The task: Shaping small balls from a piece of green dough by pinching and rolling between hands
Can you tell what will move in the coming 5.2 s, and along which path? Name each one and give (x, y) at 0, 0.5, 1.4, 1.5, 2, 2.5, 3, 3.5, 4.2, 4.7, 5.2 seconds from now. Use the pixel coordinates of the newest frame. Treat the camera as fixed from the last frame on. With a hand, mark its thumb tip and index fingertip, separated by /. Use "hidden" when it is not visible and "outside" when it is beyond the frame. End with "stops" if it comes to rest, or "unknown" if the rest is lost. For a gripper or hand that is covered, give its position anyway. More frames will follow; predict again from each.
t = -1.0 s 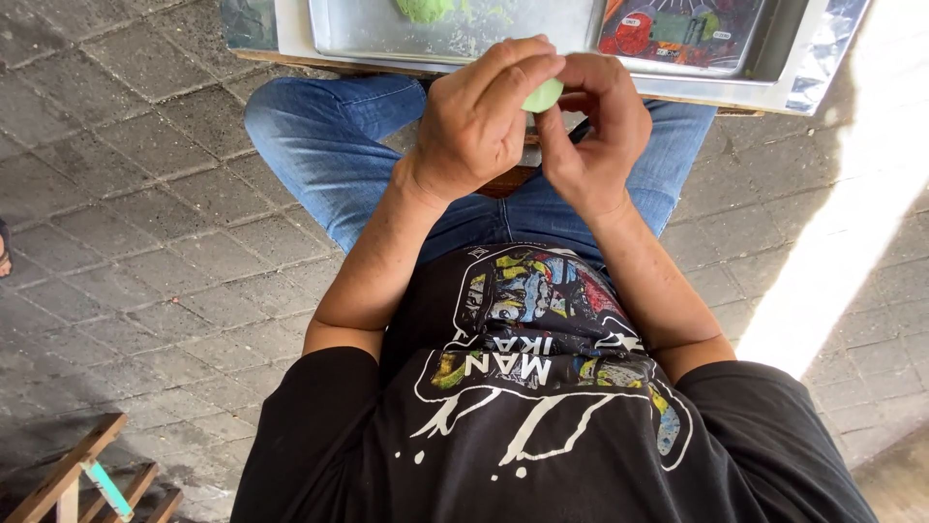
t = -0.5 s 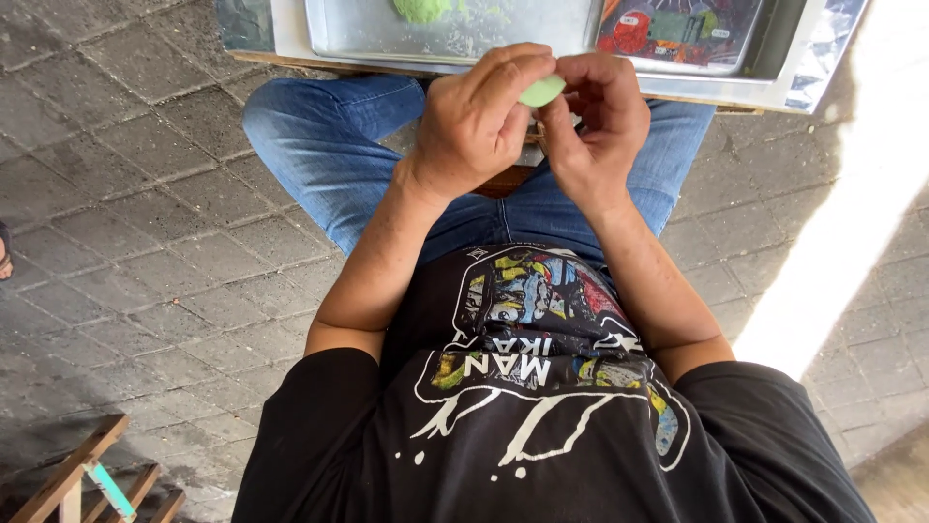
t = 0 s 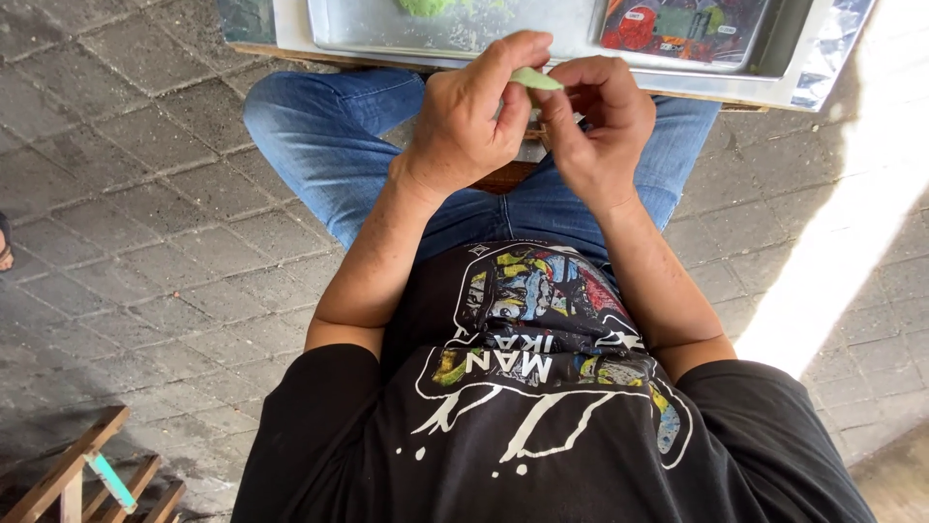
small piece of green dough: (537, 80) (550, 85) (553, 98) (552, 96) (542, 93) (551, 107) (540, 100) (546, 104) (553, 98) stops
left hand: (511, 84)/(539, 39) (518, 92)/(543, 89) (537, 105)/(543, 92) (536, 104)/(542, 89) (516, 102)/(527, 72) (544, 128)/(546, 82) (526, 105)/(521, 92) (532, 111)/(531, 94) (534, 109)/(540, 82) (544, 108)/(544, 77) (542, 103)/(544, 80)
right hand: (541, 84)/(559, 81) (566, 79)/(582, 68) (555, 109)/(566, 96) (553, 106)/(562, 97) (566, 99)/(569, 95) (558, 103)/(562, 105) (578, 109)/(579, 84) (559, 110)/(565, 94) (555, 117)/(559, 76) (547, 118)/(584, 59) (558, 113)/(569, 78)

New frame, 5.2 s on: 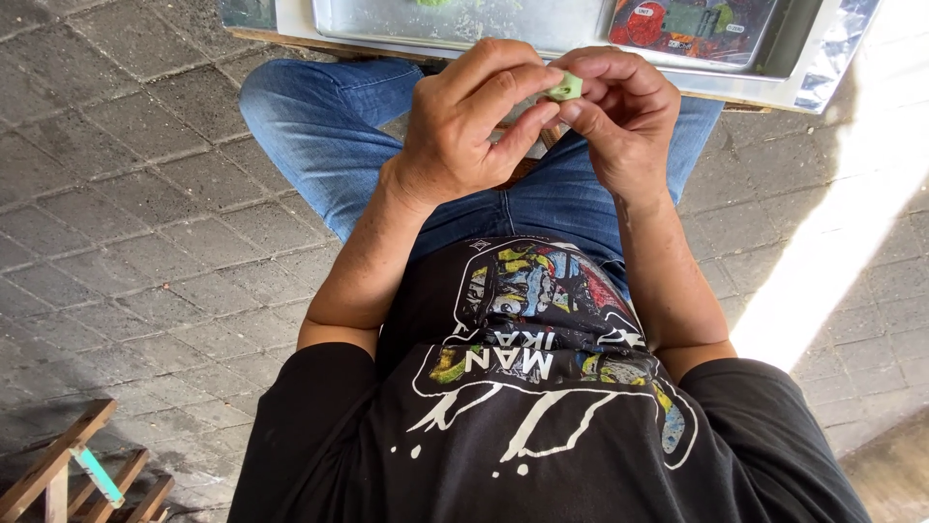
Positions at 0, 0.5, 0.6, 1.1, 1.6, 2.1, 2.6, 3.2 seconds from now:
small piece of green dough: (565, 87) (563, 94) (561, 93) (562, 96) (568, 104) (568, 102) (568, 106) (580, 84)
left hand: (553, 96)/(556, 73) (551, 91)/(553, 90) (548, 89)/(548, 95) (546, 96)/(541, 106) (547, 105)/(544, 108) (553, 104)/(548, 104) (540, 90)/(538, 95) (556, 96)/(545, 87)
right hand: (565, 106)/(577, 71) (555, 108)/(566, 78) (553, 109)/(565, 78) (565, 115)/(573, 84) (574, 117)/(570, 88) (568, 116)/(565, 83) (592, 107)/(577, 90) (591, 101)/(595, 80)

